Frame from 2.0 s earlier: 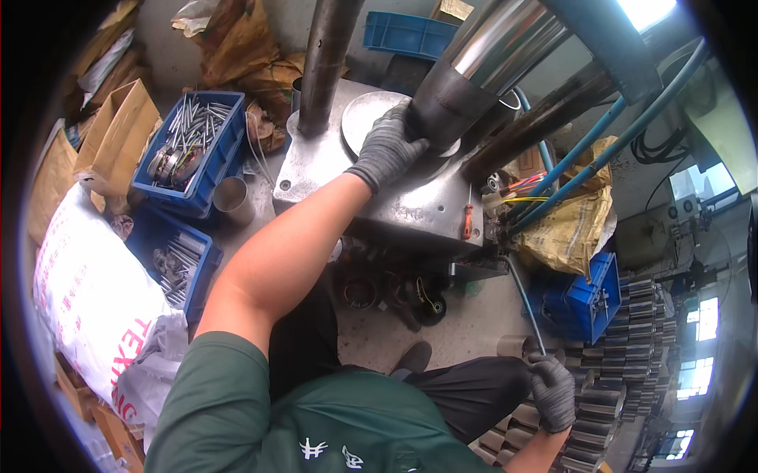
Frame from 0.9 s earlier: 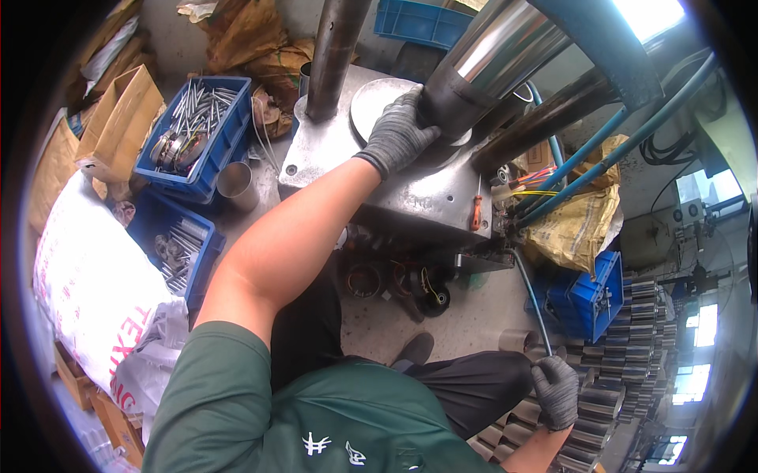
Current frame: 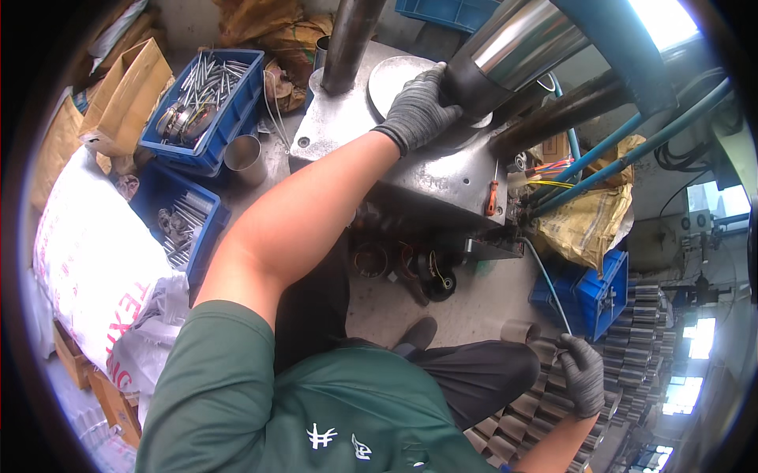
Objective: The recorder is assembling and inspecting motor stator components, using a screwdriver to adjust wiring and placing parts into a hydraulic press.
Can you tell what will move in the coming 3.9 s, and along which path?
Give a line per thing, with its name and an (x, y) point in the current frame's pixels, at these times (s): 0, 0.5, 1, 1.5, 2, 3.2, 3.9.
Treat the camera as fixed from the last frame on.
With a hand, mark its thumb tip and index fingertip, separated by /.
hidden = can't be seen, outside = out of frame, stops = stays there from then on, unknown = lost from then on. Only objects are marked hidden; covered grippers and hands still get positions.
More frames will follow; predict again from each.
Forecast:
press lever with ball knob: (553, 293) (550, 297) (553, 295) (552, 297) (552, 296) (585, 238) (585, 236)
left hand: (458, 110)/(442, 67) (457, 108)/(441, 65) (458, 111)/(443, 69) (458, 108)/(441, 64) (456, 109)/(440, 67) (414, 162)/(428, 153) (427, 245)/(446, 241)
right hand: (565, 356)/(564, 339) (548, 367)/(544, 358) (561, 359)/(556, 348) (558, 360)/(554, 348) (553, 362)/(550, 352) (667, 216)/(671, 207) (657, 207)/(667, 204)

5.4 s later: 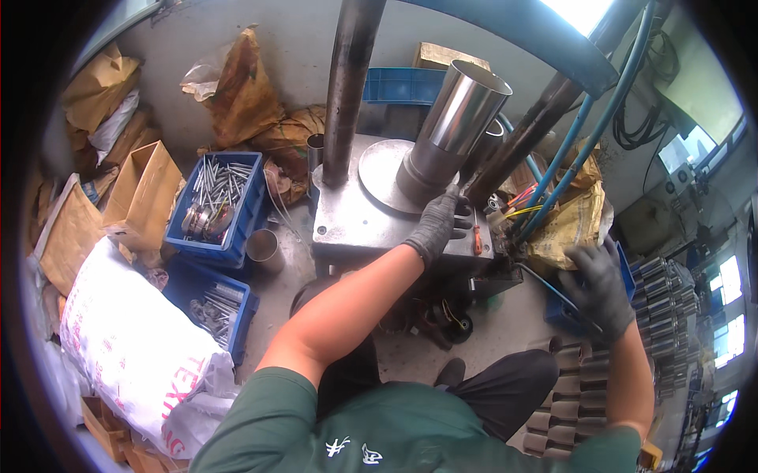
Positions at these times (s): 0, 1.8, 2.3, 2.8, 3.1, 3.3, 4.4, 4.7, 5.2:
shiny steel motor housing tube: (464, 106) (463, 292) (481, 326) (559, 346) (499, 408) (486, 447) (498, 457) outside outside
dark metal cylindrical press die: (436, 160) (410, 214) (407, 222) (411, 222) (387, 210) (411, 225) (390, 204) (377, 192) (377, 194)
left hand: (454, 184)/(468, 204) (411, 179)/(418, 176) (431, 167)/(426, 156) (443, 162)/(428, 156) (421, 149)/(408, 151) (443, 169)/(433, 172) (421, 154)/(414, 157) (410, 141)/(404, 143) (407, 142)/(404, 146)
right hand: (569, 275)/(569, 253) (460, 305)/(450, 291) (462, 346)/(457, 345) (551, 350)/(547, 354) (498, 402)/(497, 406) (474, 440)/(474, 439) (504, 459)/(502, 458) outside outside

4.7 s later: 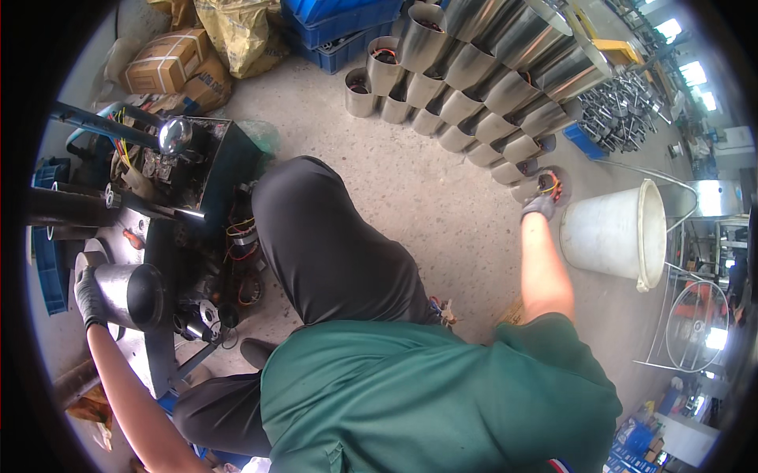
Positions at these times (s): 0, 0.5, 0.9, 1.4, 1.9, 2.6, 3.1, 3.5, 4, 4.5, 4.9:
shiny steel motor housing tube: (540, 188) (556, 172) hidden hidden hidden hidden hidden hidden hidden hidden hidden
dark metal cylindrical press die: (128, 296) (130, 294) (145, 273) (153, 257) (146, 260) (77, 229) (72, 245) (67, 274) (68, 277) (67, 270) (77, 272)
stator ring with colored wires: (249, 291) (249, 291) (249, 291) (249, 291) (249, 291) (249, 291) (249, 291) (249, 291) (280, 269) (260, 285) (156, 302)
left hand: (87, 264)/(92, 261) (88, 265)/(94, 259) (91, 251)/(91, 239) (110, 285)/(105, 295) (111, 299)/(127, 276) (79, 285)/(73, 229) (89, 288)/(95, 284) (79, 337)/(88, 324) (85, 319)/(93, 305) (85, 309)/(93, 295) (106, 312)/(106, 298)
right hand: (546, 193)/(540, 186) (572, 166)/(564, 168) (481, 192)/(484, 186) (184, 287)/(175, 260) (113, 277)/(118, 285) (64, 269)/(62, 281) (48, 296)/(45, 281) (162, 329)/(152, 333) (279, 278)/(267, 272) (267, 287)/(266, 278) (145, 270)/(149, 283)

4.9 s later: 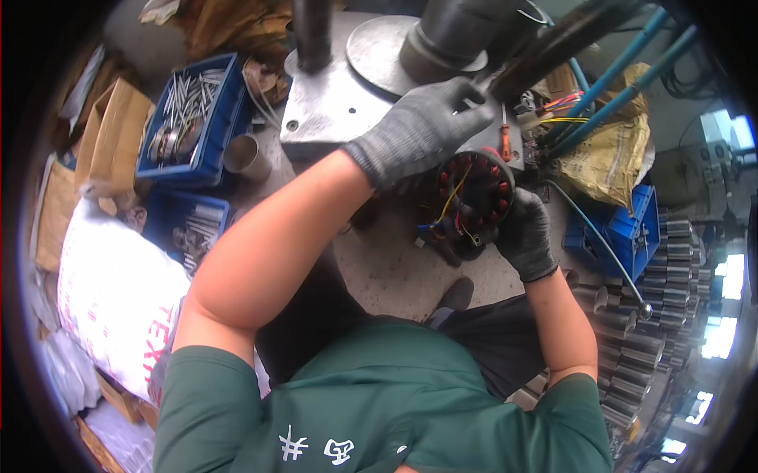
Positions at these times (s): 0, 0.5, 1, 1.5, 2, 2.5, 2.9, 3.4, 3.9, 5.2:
stator ring with colored wires: (475, 192) (511, 161) (481, 141) (466, 146) (483, 134) (546, 136) (575, 145) (534, 150) (530, 154) (487, 166)
left hand: (486, 114)/(475, 100) (492, 131)/(489, 116) (483, 137)/(460, 110) (452, 142)/(446, 114) (464, 128)/(454, 113) (477, 191)/(491, 182) (471, 206)/(487, 187) (492, 165)/(480, 135) (476, 168)/(471, 153) (485, 165)/(481, 150)
right hand: (521, 192)/(498, 185) (554, 180)/(534, 166) (495, 186)/(498, 165) (507, 161)/(494, 137) (524, 130)/(523, 119) (561, 129)/(567, 122) (589, 146)/(604, 137) (559, 154)/(567, 136) (549, 155)/(558, 132) (502, 170)/(519, 142)

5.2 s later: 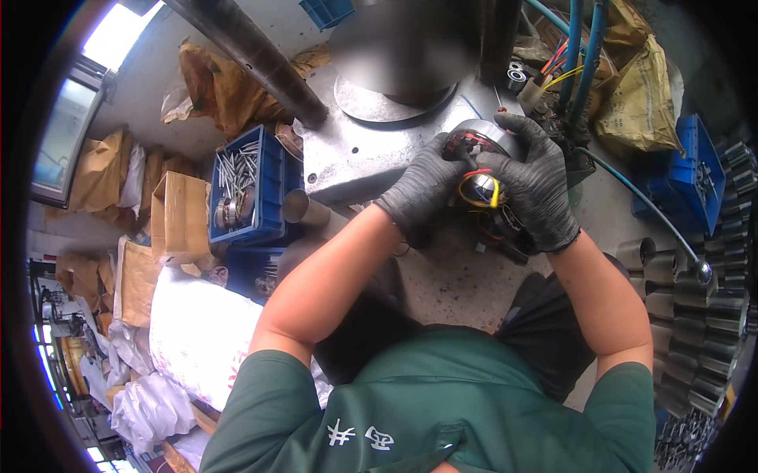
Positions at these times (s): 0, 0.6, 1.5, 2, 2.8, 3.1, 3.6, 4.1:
stator ring with colored wires: (483, 157) (482, 170) (449, 147) (455, 135) (350, 108) (352, 107) (353, 107) (411, 128)
orange-handled screwdriver: (501, 108) (501, 108) (501, 108) (501, 108) (496, 127) (462, 118) (461, 132) (478, 169)
left hand: (479, 157)/(477, 144) (460, 147)/(460, 125) (405, 119)/(404, 125) (465, 144)/(447, 108) (322, 107)/(325, 103) (330, 104)/(322, 113) (332, 104)/(326, 113) (396, 127)/(397, 104)
right hand: (481, 158)/(496, 122) (488, 154)/(492, 127) (435, 112)/(430, 100) (501, 100)/(492, 86) (498, 134)/(495, 118) (462, 125)/(461, 110) (469, 134)/(467, 132) (490, 174)/(493, 151)

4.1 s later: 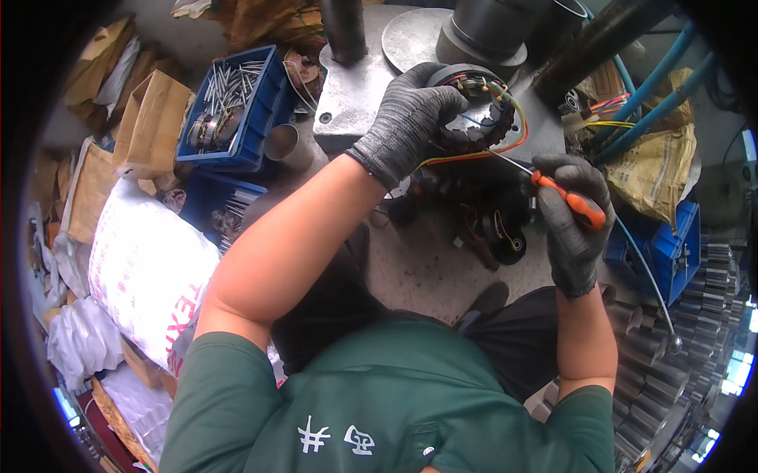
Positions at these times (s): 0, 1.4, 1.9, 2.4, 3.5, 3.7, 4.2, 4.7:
stator ring with colored wires: (470, 108) (489, 129) (493, 123) (500, 123) (489, 129) (488, 131) (494, 138) (483, 159)
orange-handled screwdriver: (554, 190) (560, 219) (547, 205) (561, 215) (568, 209) (566, 211) (547, 214) (530, 249)
left hand: (458, 101)/(463, 77) (474, 116)/(484, 101) (479, 109)/(484, 99) (481, 120)/(492, 94) (479, 116)/(480, 100) (476, 115)/(476, 106) (491, 124)/(490, 110) (492, 147)/(487, 126)
right hand: (545, 193)/(561, 174) (542, 222)/(545, 201) (517, 197)/(531, 180) (525, 207)/(543, 192) (546, 205)/(560, 190) (543, 203)/(555, 190) (525, 206)/(535, 194) (513, 240)/(523, 230)

